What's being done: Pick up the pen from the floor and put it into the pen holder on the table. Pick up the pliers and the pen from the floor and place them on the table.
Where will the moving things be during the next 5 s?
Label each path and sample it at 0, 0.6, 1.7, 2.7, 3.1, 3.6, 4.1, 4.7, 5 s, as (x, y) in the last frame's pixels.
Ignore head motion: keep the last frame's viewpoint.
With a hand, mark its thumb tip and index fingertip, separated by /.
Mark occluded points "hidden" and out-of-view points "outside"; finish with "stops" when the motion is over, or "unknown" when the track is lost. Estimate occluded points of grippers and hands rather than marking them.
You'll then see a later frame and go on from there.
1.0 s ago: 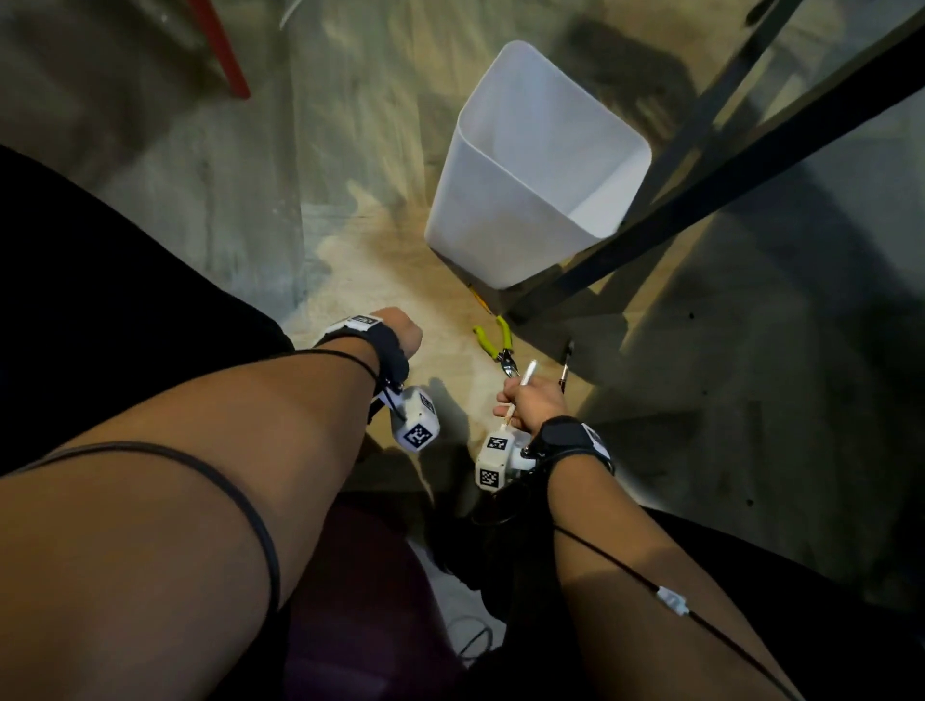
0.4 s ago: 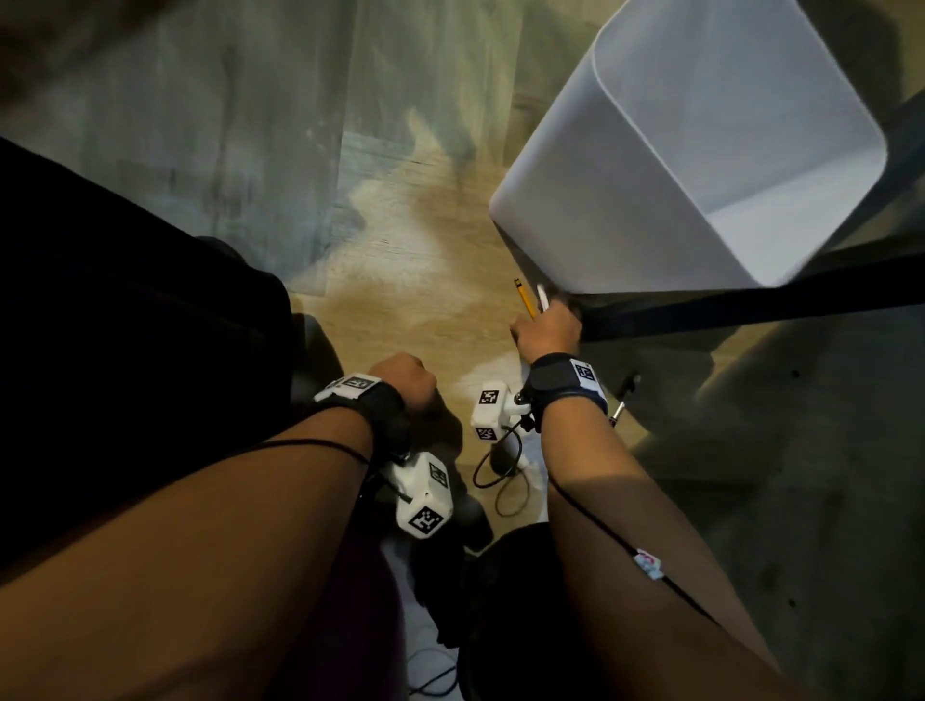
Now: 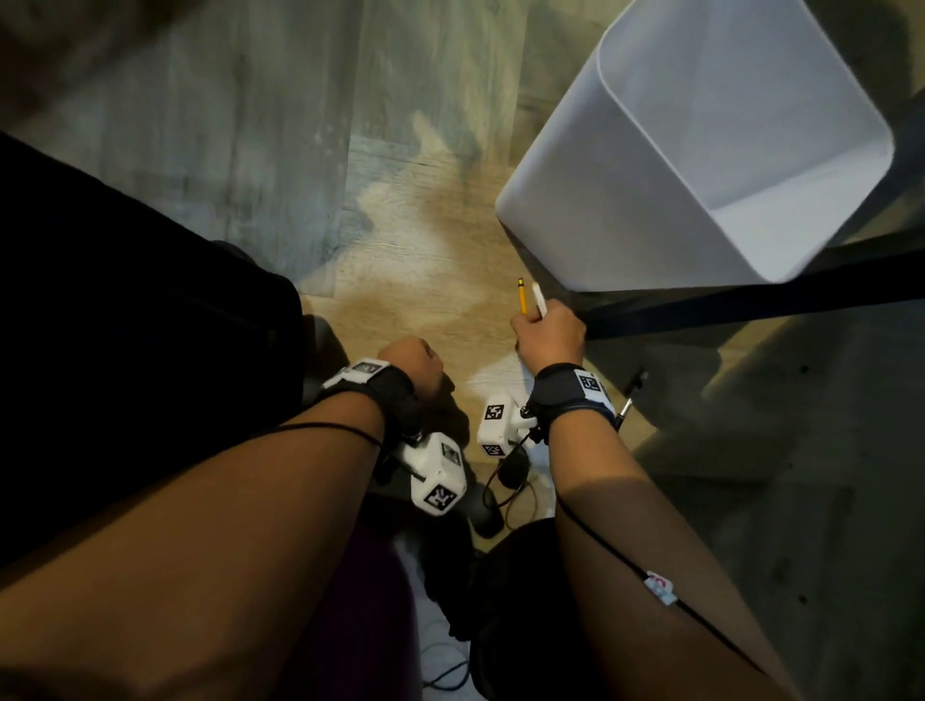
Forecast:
white pen: (539, 301) (725, 339) hidden hidden hidden hidden hidden hidden hidden
orange pencil: (523, 299) (722, 374) hidden hidden hidden hidden hidden hidden hidden
left hand: (432, 373)/(432, 377) (545, 292)/(546, 287) unknown
right hand: (522, 315)/(526, 321) (628, 364)/(623, 361) unknown

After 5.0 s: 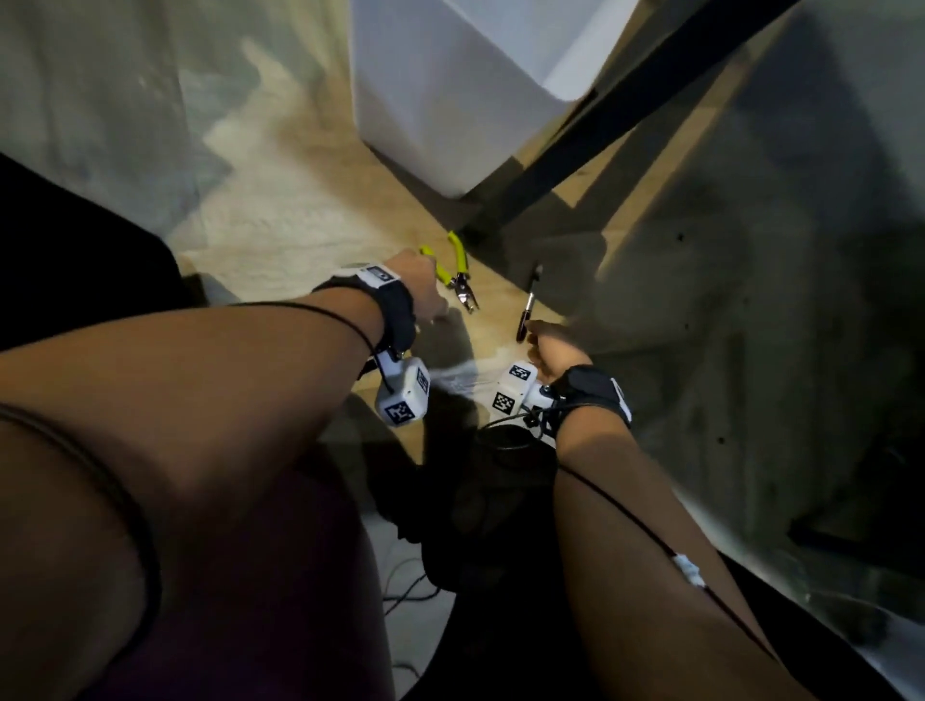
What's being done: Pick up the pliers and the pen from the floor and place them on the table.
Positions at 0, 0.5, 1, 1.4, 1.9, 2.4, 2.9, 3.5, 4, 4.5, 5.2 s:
pliers with yellow-green handles: (455, 275) (452, 262) (439, 243) (426, 288) (375, 77) hidden hidden hidden hidden hidden hidden
black and silver pen: (529, 304) (527, 295) (495, 306) (480, 299) (508, 214) hidden hidden hidden hidden hidden hidden
left hand: (448, 302)/(425, 285) (402, 307)/(415, 294) (420, 310)/(414, 288) (415, 283)/(417, 263) (376, 157)/(394, 110) unknown
right hand: (525, 329)/(528, 339) (487, 316)/(493, 327) (468, 333)/(480, 324) (464, 329)/(482, 307) (473, 258)/(467, 227) unknown

